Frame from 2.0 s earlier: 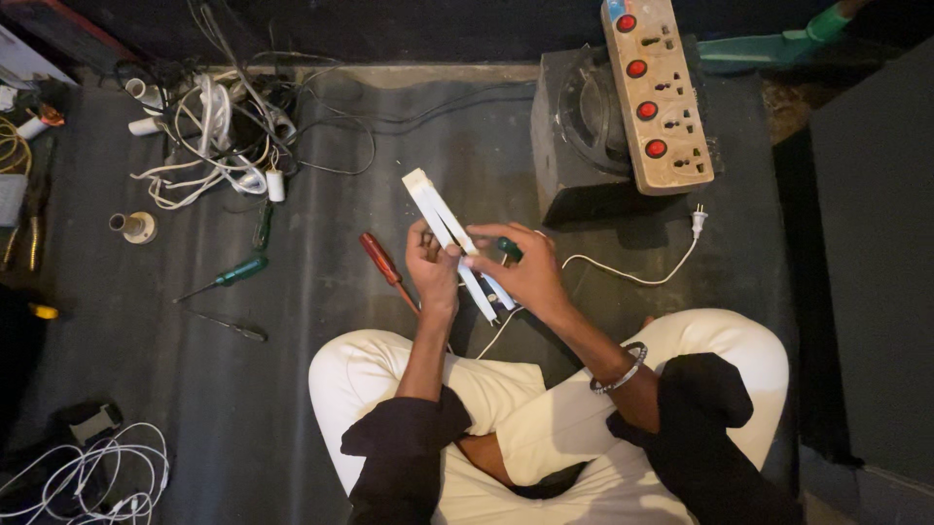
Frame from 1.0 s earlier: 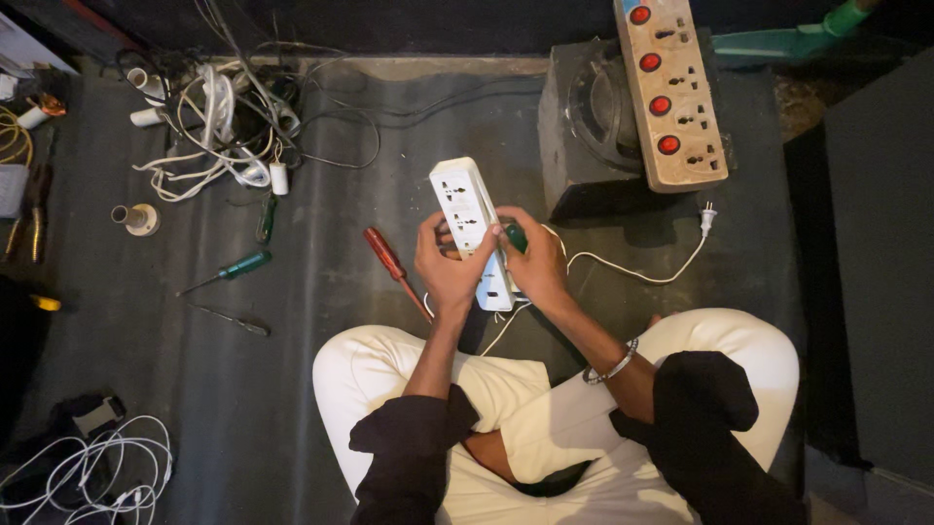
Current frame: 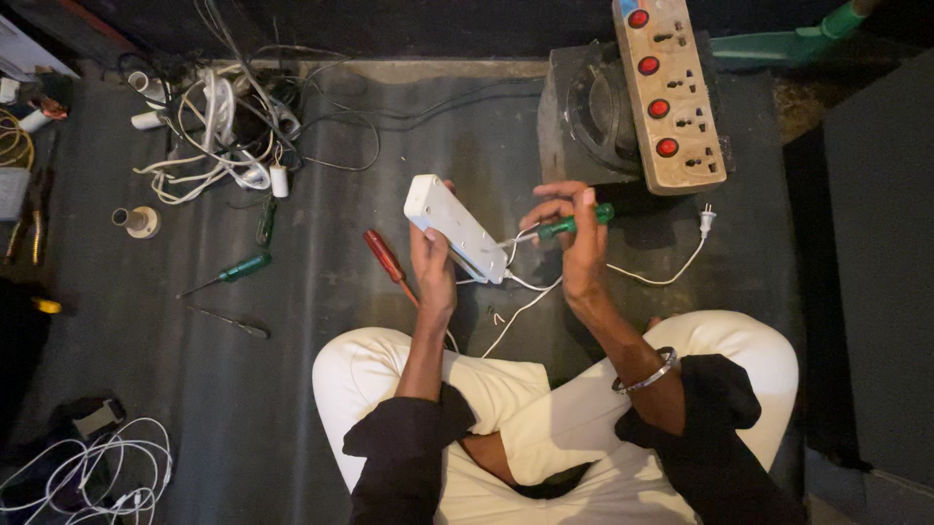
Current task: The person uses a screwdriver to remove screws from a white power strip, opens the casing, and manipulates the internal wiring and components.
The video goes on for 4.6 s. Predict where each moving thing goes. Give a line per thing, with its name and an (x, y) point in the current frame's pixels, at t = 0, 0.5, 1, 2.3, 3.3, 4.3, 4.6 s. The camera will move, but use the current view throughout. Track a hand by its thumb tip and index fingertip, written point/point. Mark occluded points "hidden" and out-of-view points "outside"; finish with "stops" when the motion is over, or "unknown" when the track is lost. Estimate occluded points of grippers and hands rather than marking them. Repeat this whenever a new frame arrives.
green-handled screwdriver: (559, 226) (515, 234) (509, 237) (499, 269) (495, 251) (497, 247) (500, 245)
left hand: (430, 226)/(435, 189) (449, 221)/(438, 196) (449, 218)/(432, 197) (451, 229)/(427, 203) (464, 231)/(442, 200) (457, 230)/(433, 200) (457, 229)/(432, 199)
right hand: (589, 190)/(543, 190) (499, 238)/(501, 214) (499, 241)/(500, 225) (498, 263)/(472, 263) (502, 258)/(486, 228) (491, 250)/(494, 234) (496, 252)/(489, 246)

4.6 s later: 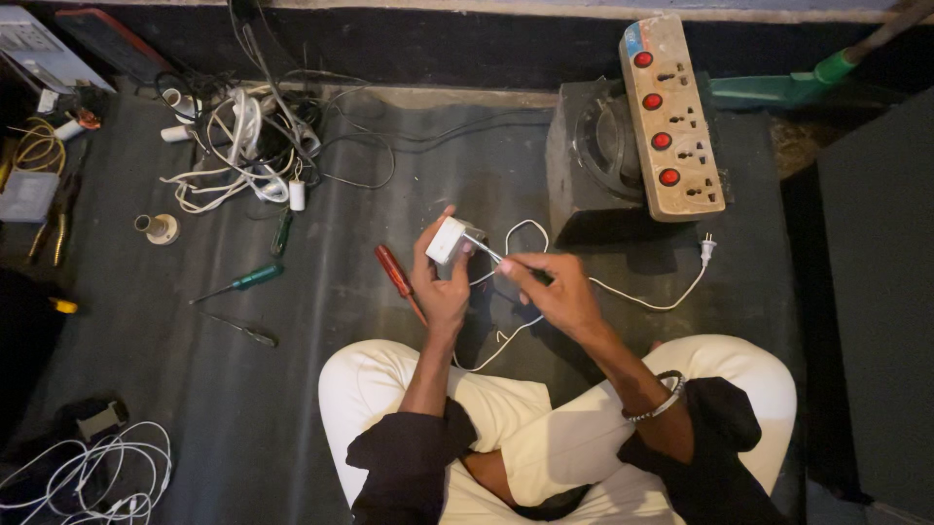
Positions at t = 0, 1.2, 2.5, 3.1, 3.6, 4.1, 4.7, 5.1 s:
left hand: (467, 246)/(445, 216) (464, 243)/(439, 214) (439, 241)/(431, 227) (437, 241)/(429, 227) (438, 238)/(427, 228) (423, 247)/(422, 223) (424, 240)/(429, 200) (432, 243)/(435, 198)
right hand: (505, 269)/(498, 264) (506, 267)/(514, 245) (501, 269)/(513, 249) (499, 270)/(508, 250) (498, 274)/(514, 256) (502, 269)/(504, 248) (496, 274)/(495, 256) (497, 274)/(491, 277)

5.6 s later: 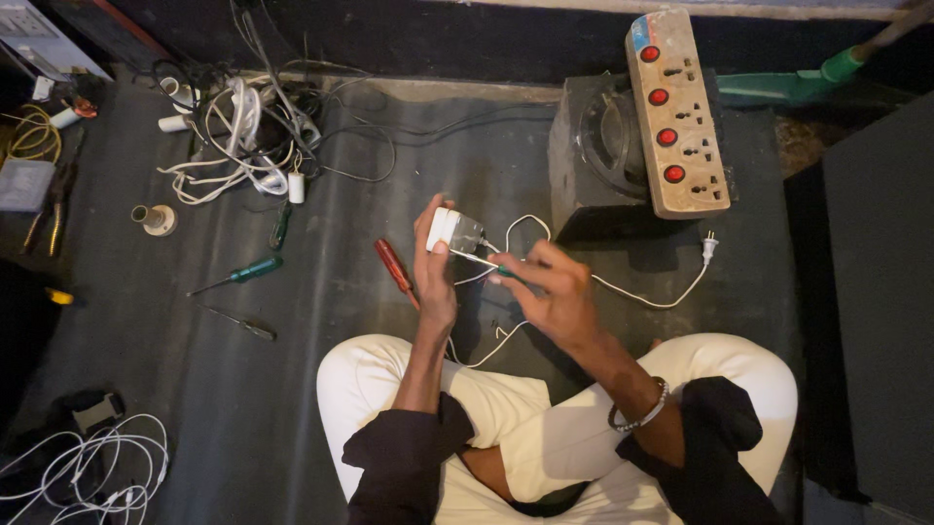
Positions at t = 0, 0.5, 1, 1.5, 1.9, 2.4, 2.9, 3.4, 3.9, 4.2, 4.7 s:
green-handled screwdriver: (499, 268) (500, 267) (500, 269) (503, 270) (501, 269) (499, 269) (500, 267) (501, 267) (508, 265) (516, 262) (521, 244)
right hand: (497, 280)/(498, 254) (496, 279)/(500, 259) (497, 279)/(499, 265) (505, 264)/(502, 286) (494, 283)/(503, 258) (494, 281)/(506, 265) (501, 269)/(504, 258) (504, 267)/(506, 263) (505, 271)/(508, 260) (518, 267)/(519, 260) (509, 250)/(514, 233)

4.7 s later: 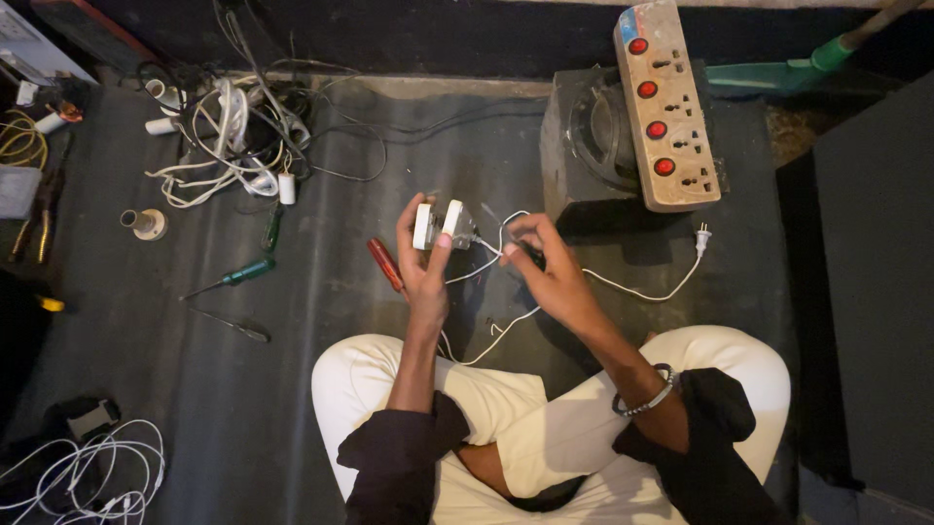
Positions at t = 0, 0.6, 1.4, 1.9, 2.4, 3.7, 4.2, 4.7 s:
white power strip body with cord: (426, 227) (451, 228) (422, 245) (442, 254) (449, 258) (449, 253) (407, 249) (401, 250)
white power strip back cover: (457, 223) (482, 250) (497, 243) (503, 267) (495, 262) (492, 260) (494, 259) (516, 271)
green-handled screwdriver: (515, 239) (534, 230) (548, 223) (549, 220) (516, 232) (512, 251) (523, 247) (527, 244)
left hand: (445, 234)/(420, 198) (502, 263)/(489, 239) (438, 232)/(421, 214) (464, 241)/(454, 215) (479, 243)/(466, 224) (473, 242)/(467, 225) (383, 234)/(372, 212) (345, 240)/(342, 225)
right hand: (503, 245)/(508, 229) (500, 254)/(503, 214) (525, 227)/(529, 210) (525, 226)/(527, 210) (498, 244)/(498, 228) (504, 267)/(511, 241) (509, 254)/(515, 233) (523, 252)/(529, 229)

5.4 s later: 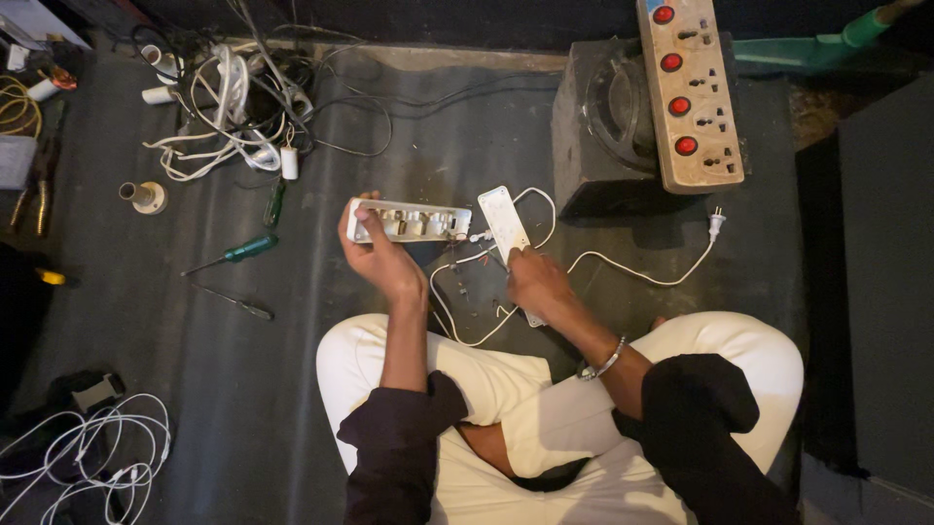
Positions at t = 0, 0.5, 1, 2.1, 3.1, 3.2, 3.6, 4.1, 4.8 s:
green-handled screwdriver: (509, 270) (516, 259) (531, 283) (531, 283) (531, 283) (531, 283) hidden hidden hidden
left hand: (361, 211)/(360, 198) (434, 212)/(403, 197) (430, 213)/(408, 198) (406, 205)/(387, 198) (406, 206)/(387, 200) (410, 205)/(392, 201) (419, 205)/(400, 196) stops
right hand: (515, 277)/(518, 266) (529, 272)/(527, 252) (470, 312)/(467, 260) (496, 257)/(493, 249) (482, 257)/(488, 238) (477, 253)/(486, 230) (491, 270)/(479, 228) (486, 283)/(485, 227) (498, 264)/(491, 258)

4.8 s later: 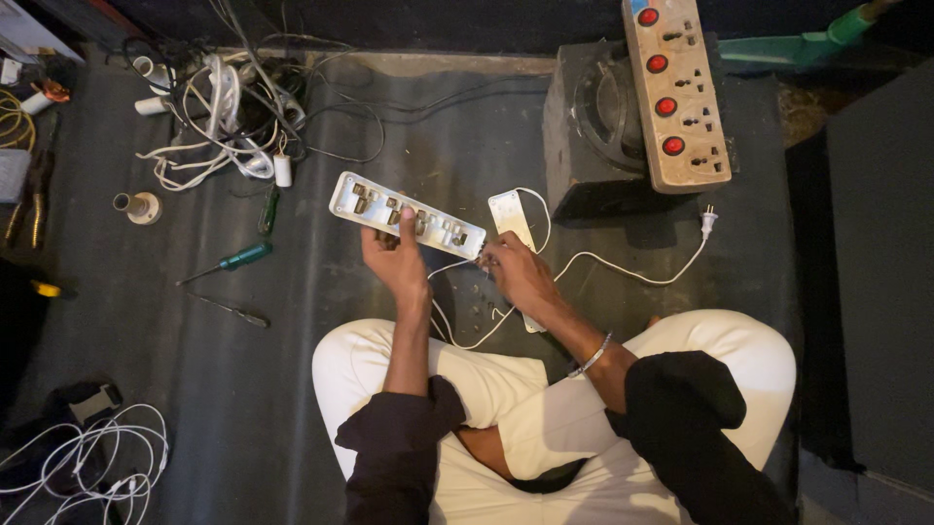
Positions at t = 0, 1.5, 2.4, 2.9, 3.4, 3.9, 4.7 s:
left hand: (409, 211)/(389, 199) (386, 208)/(372, 196) (386, 208)/(383, 198) (388, 211)/(383, 198) (389, 209)/(381, 195) (393, 211)/(385, 193) (420, 214)/(393, 196)
right hand: (491, 267)/(483, 261) (494, 252)/(496, 235) (490, 254)/(481, 237) (493, 252)/(492, 231) (491, 239)/(496, 219) (488, 241)/(484, 223) (489, 243)/(481, 225)

